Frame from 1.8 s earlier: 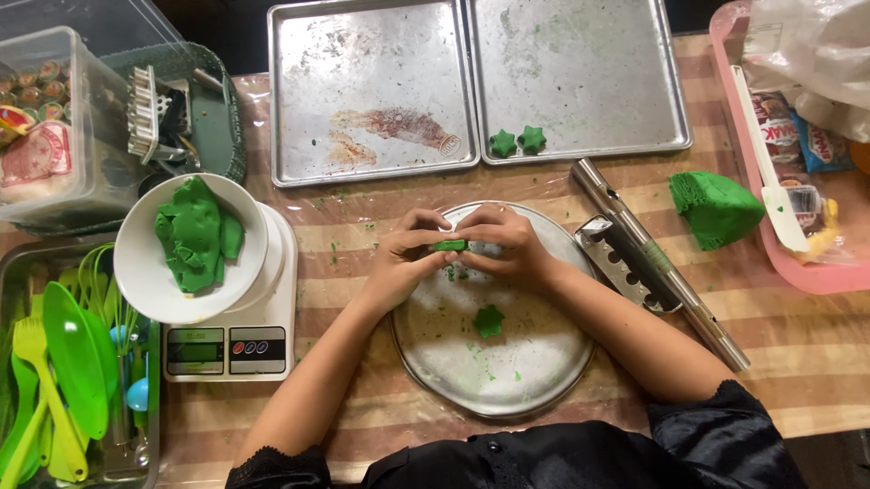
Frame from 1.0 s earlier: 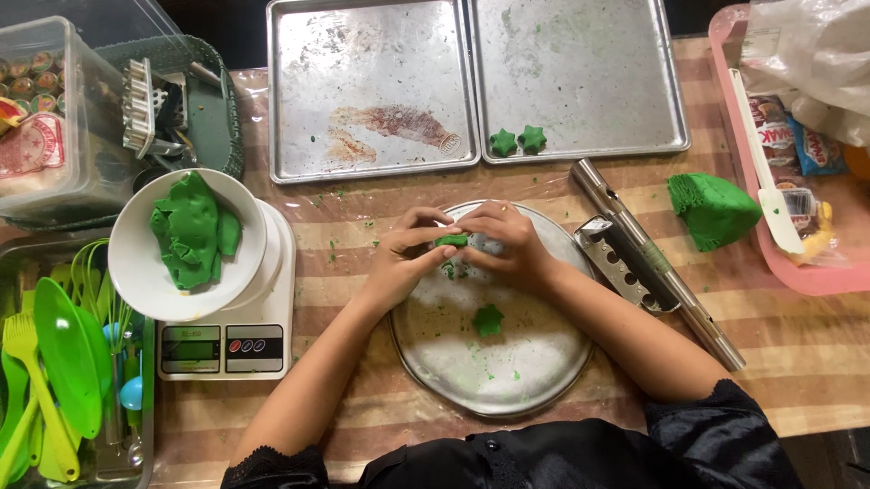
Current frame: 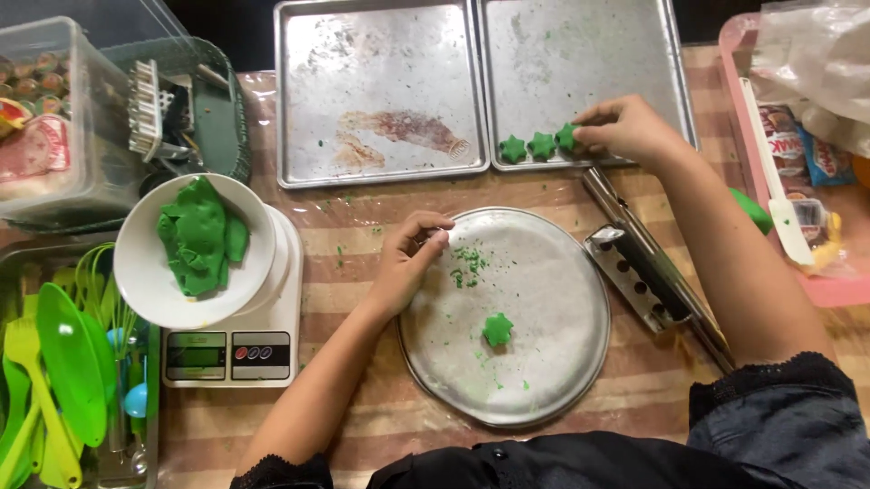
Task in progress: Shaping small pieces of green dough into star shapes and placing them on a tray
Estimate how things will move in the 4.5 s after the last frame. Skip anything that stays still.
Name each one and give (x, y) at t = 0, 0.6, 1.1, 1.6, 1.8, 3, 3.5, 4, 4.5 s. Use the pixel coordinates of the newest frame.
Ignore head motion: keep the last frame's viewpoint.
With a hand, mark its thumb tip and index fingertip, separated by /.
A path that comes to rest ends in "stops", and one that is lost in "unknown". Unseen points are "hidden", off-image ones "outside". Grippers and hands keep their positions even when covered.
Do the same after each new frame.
green dough star: (498, 329) (498, 329) (499, 329) (472, 256) (463, 248) (466, 245) (462, 242) stops
left hand: (444, 232)/(450, 223) (445, 230)/(454, 219) (444, 232)/(454, 221) (450, 237)/(466, 222) (459, 242)/(466, 218) stops
right hand: (577, 141)/(577, 124) (562, 158)/(569, 118) (489, 349)/(481, 340) (464, 270)/(464, 237) (461, 263)/(467, 237) (487, 239)/(482, 241) (479, 243)/(480, 246) (475, 243)/(474, 230) (469, 252)/(471, 240)

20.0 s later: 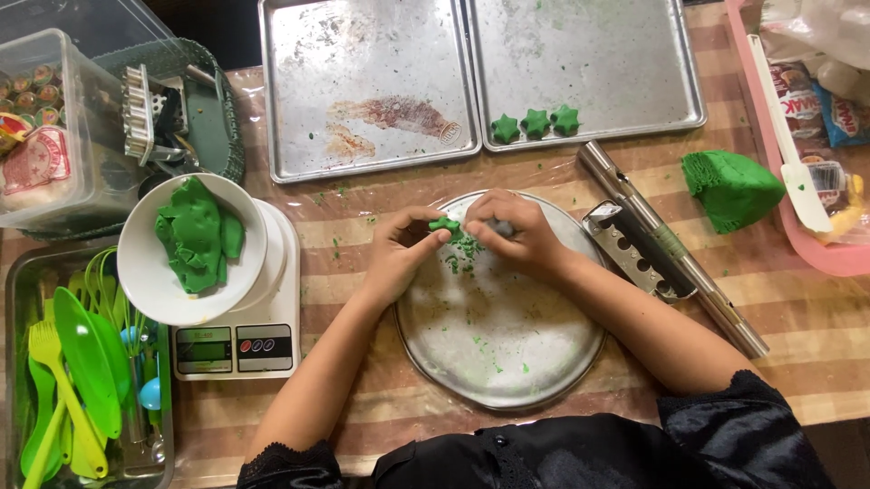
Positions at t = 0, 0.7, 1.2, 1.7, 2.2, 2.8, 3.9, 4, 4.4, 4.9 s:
left hand: (448, 232)/(441, 210) (445, 227)/(437, 210) (446, 228)/(438, 211) (444, 226)/(434, 209) (460, 249)/(448, 211) (456, 249)/(442, 217) (456, 243)/(439, 213) stops

